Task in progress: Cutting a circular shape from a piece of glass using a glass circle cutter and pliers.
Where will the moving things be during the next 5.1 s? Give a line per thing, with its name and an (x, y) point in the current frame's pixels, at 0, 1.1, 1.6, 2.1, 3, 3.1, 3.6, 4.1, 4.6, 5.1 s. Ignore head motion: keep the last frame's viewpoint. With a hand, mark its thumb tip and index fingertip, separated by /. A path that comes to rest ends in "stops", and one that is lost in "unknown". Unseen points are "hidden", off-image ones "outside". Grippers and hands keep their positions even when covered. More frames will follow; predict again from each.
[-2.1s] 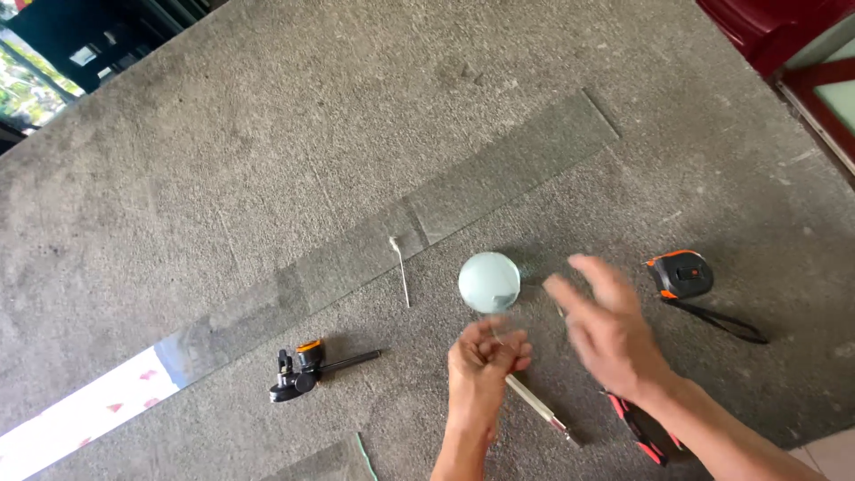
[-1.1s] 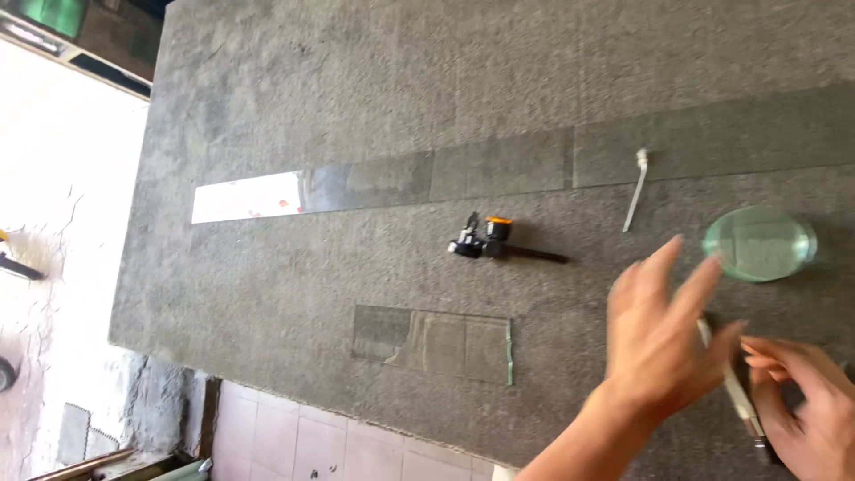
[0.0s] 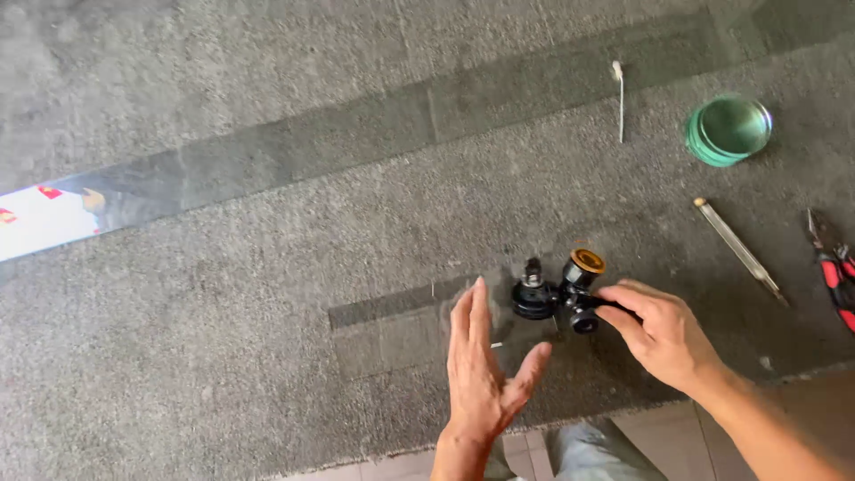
black and orange glass circle cutter: (564, 293) (552, 341) (543, 354) (535, 367) (588, 311) (589, 313) (590, 311) (587, 312) (561, 322) (563, 334)
left hand: (539, 340)/(471, 275) (513, 361)/(494, 321) unknown
right hand: (605, 312)/(602, 296) (637, 327)/(638, 315) unknown

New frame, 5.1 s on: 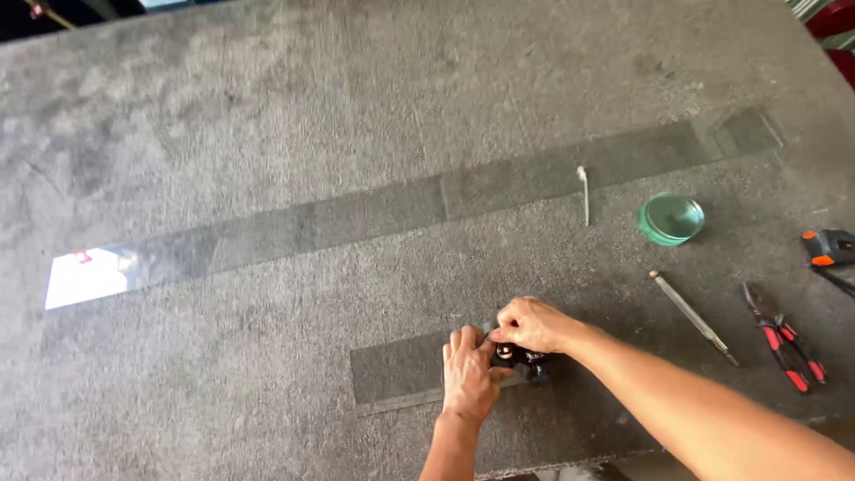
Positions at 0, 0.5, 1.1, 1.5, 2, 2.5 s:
black and orange glass circle cutter: (521, 355) (530, 338) stops
thin white oil brush: (585, 195) (595, 182) (516, 302) (548, 323) (529, 298) (493, 350)
left hand: (509, 372)/(497, 344) (380, 322)/(332, 309) stops
right hand: (493, 336)/(513, 334) (586, 208)/(604, 209) (556, 298)/(545, 294) (577, 309)/(568, 306) (557, 295)/(556, 295) (510, 387)/(515, 383)

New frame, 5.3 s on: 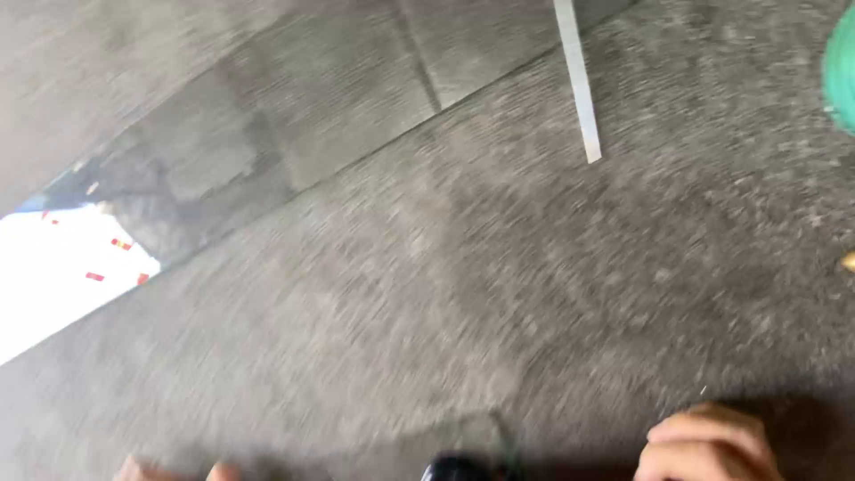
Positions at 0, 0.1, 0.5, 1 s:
black and orange glass circle cutter: (488, 473) outside (548, 435) outside
right hand: (637, 466)/(658, 474) (643, 473)/(665, 474) outside outside

